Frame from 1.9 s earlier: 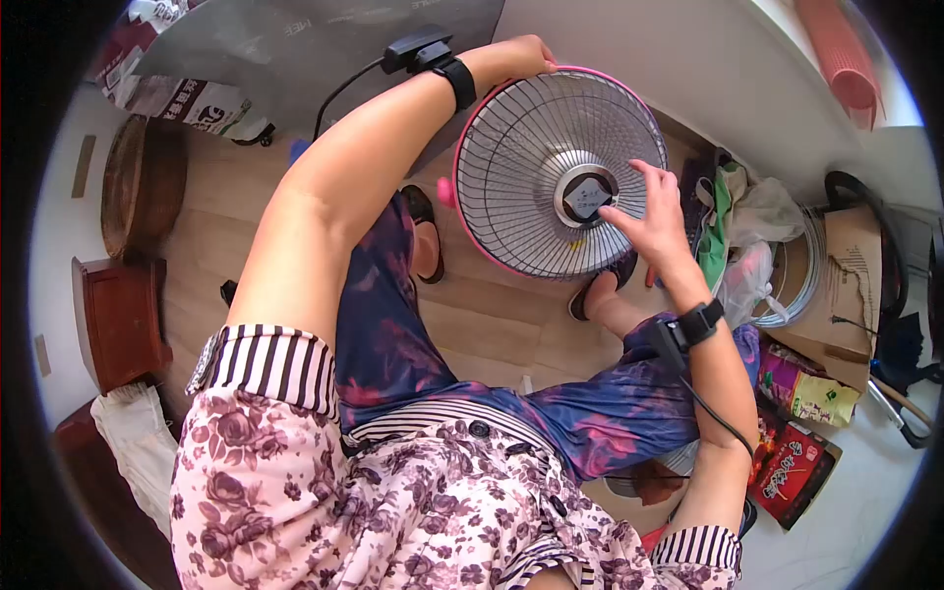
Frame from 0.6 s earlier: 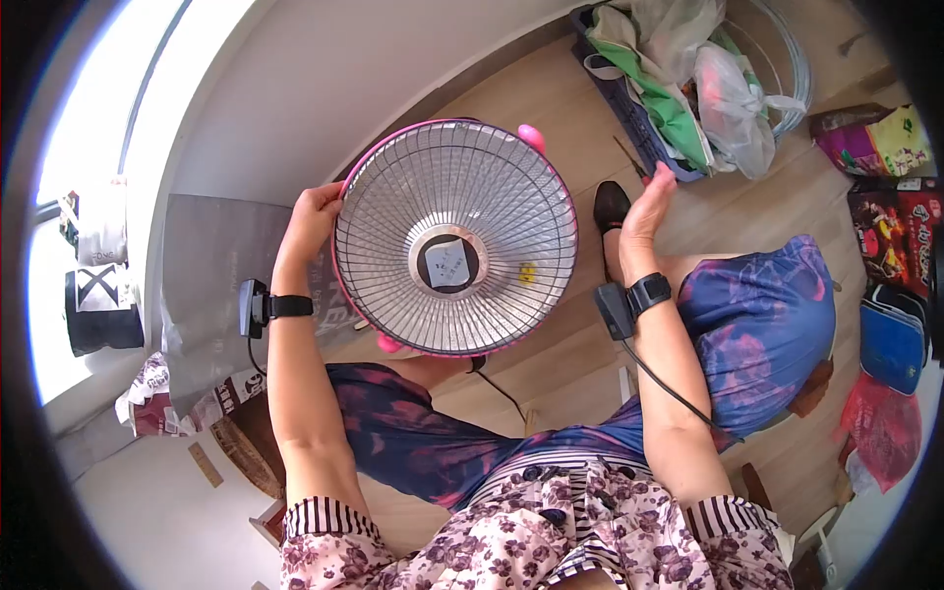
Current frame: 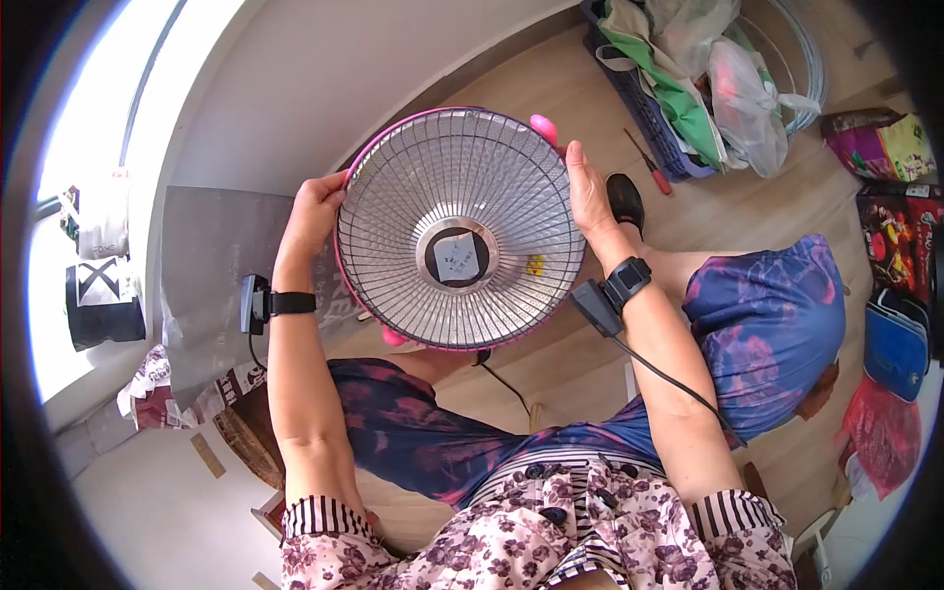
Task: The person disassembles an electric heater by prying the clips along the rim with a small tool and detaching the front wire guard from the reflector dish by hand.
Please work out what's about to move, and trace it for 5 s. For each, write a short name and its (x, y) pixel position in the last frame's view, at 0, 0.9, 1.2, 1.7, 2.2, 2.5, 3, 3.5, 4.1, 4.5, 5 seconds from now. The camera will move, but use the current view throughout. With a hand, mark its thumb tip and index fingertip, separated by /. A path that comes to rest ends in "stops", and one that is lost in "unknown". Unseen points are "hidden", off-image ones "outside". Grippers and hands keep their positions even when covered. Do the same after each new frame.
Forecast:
pink electric heater with reflector dish: (459, 229) (461, 231) (463, 230) (449, 227) (434, 232) (431, 239) (439, 246) (443, 243) (441, 243) (446, 244) (440, 257)
round wire guard: (459, 243) (460, 242) (461, 242) (457, 247) (453, 251) (453, 253) (460, 249) (463, 244) (458, 242) (464, 247) (463, 263)
red-handled screwdriver: (651, 165) (651, 165) (651, 165) (628, 156) (624, 164) (627, 163) (576, 115) (254, 285) (241, 279) (225, 260) (206, 311)
right hand: (578, 143)/(558, 155) (565, 146)/(550, 163) (646, 169)/(640, 169) (635, 175)/(641, 171) (641, 171)/(643, 174) (642, 176)/(645, 174) (592, 79)/(595, 84) (354, 186)/(352, 170) (326, 185)/(325, 161) (305, 164)/(314, 149) (290, 201)/(305, 194)

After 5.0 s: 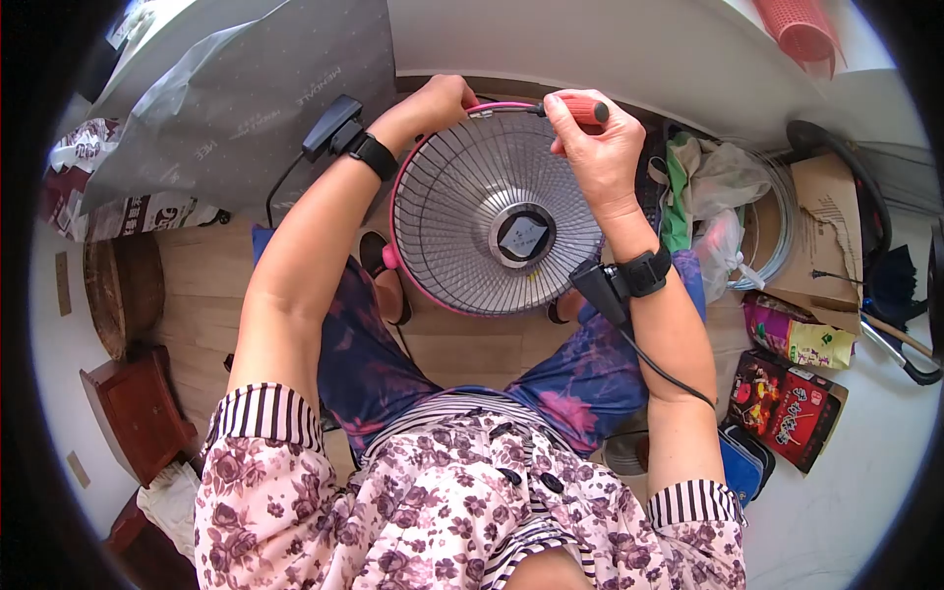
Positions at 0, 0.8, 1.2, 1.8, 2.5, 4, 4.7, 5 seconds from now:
red-handled screwdriver: (552, 109) (528, 98) (521, 101) (514, 80) (535, 92) (524, 156) (521, 153) (522, 148)
left hand: (463, 121)/(474, 108) (465, 115)/(476, 104) (472, 116)/(483, 106) (473, 117)/(481, 111) (487, 117)/(491, 113) (477, 114)/(488, 106) stops
right hand: (553, 100)/(552, 104) (529, 92)/(530, 94) (519, 100)/(522, 96) (507, 74)/(512, 81) (530, 79)/(533, 94) (518, 167)/(514, 154) (530, 170)/(519, 142) (521, 160)/(512, 162)

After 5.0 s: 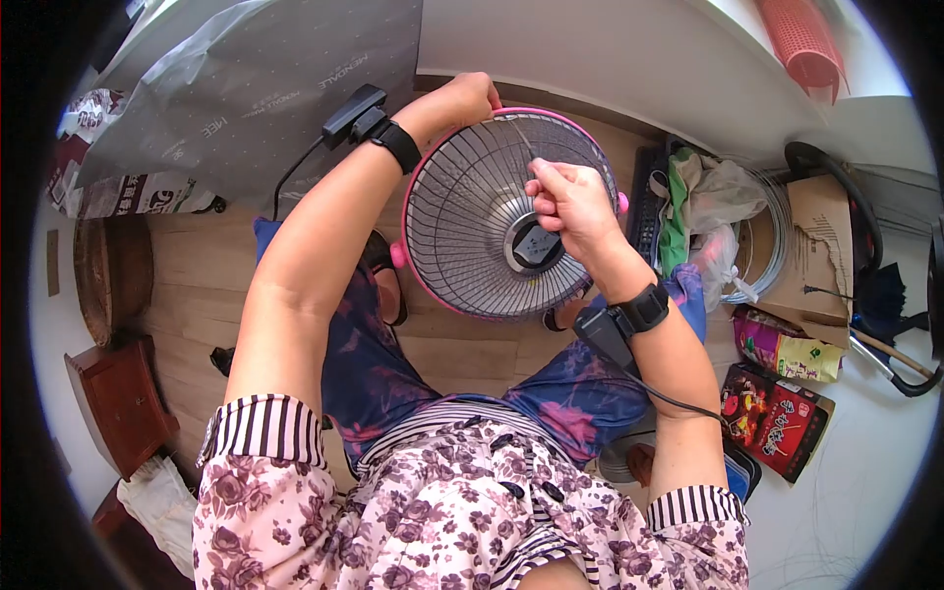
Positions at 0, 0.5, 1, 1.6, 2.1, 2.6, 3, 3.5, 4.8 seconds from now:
red-handled screwdriver: (537, 159) (546, 160) (547, 152) (554, 161) (562, 158) (547, 153) (547, 147) (578, 143) (513, 217)
right hand: (537, 171)/(526, 172) (543, 176)/(546, 168) (553, 157)/(546, 160) (557, 172)/(556, 177) (567, 172)/(571, 158) (552, 161)/(556, 157) (552, 154)/(558, 162) (577, 168)/(584, 157) (508, 211)/(526, 171)

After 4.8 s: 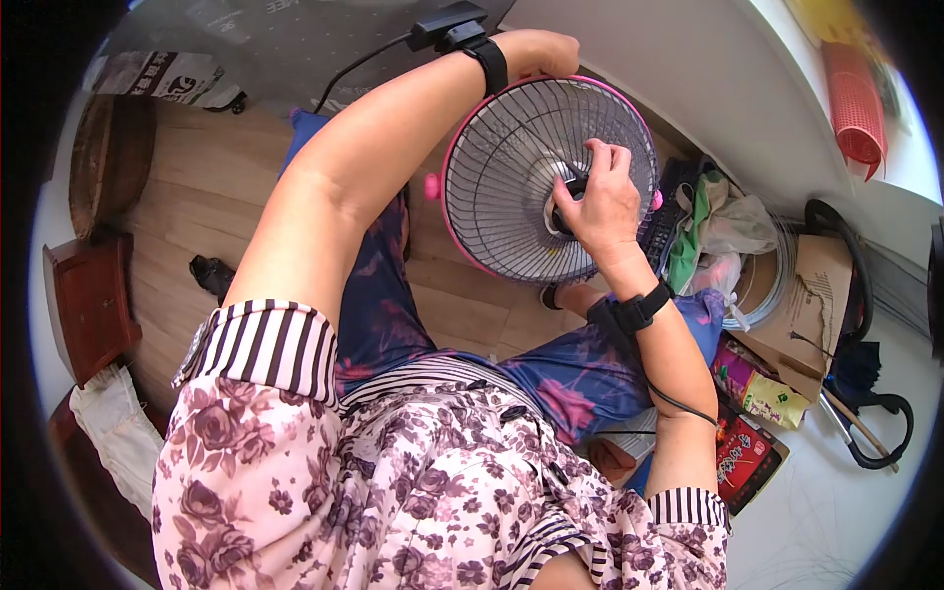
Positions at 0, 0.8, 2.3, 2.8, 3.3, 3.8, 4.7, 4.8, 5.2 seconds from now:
pink electric heater with reflector dish: (547, 178) (549, 178) (573, 191) (575, 189) (574, 186) (572, 185) (565, 181) (564, 182) (558, 175)
red-handled screwdriver: (568, 186) (558, 182) (640, 237) stops
left hand: (551, 70)/(566, 79) (556, 76)/(567, 77) (556, 130)/(568, 70) (546, 129)/(565, 68) (548, 131)/(573, 70) (562, 114)/(563, 73) (558, 66)/(561, 64) (553, 71)/(561, 65) (554, 87)/(567, 70)
right hand: (565, 179)/(594, 146) (552, 187)/(572, 148) (630, 239)/(637, 251) (632, 235)/(634, 246) (633, 237)/(636, 247) stops

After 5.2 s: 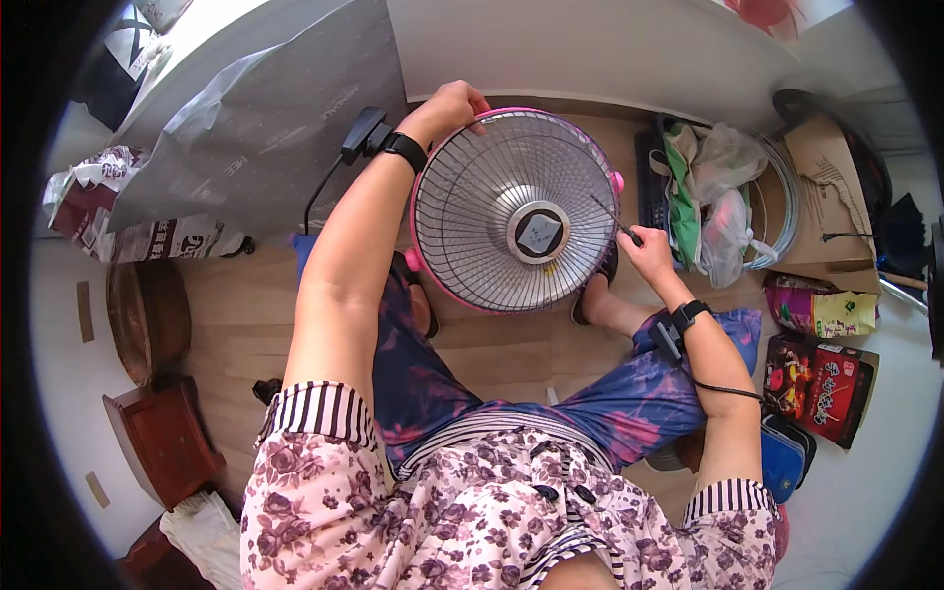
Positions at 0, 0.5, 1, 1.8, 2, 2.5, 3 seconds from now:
round wire guard: (529, 224) (530, 224) (537, 226) (498, 316) (495, 338) (492, 358) (498, 346)
red-handled screwdriver: (627, 230) (629, 231) (642, 228) (672, 229) (650, 198) (593, 162) (556, 134)
left hand: (481, 133)/(486, 113) (494, 89)/(478, 95) (502, 114)/(498, 136) (515, 238)/(502, 256) (529, 278)/(513, 290) (514, 314)/(509, 305) (524, 315)/(513, 308)
right hand: (619, 233)/(632, 241) (620, 235)/(632, 241) (633, 236)/(653, 253) (672, 240)/(682, 239) (647, 206)/(656, 204) (592, 170)/(599, 168) (553, 144)/(559, 145)

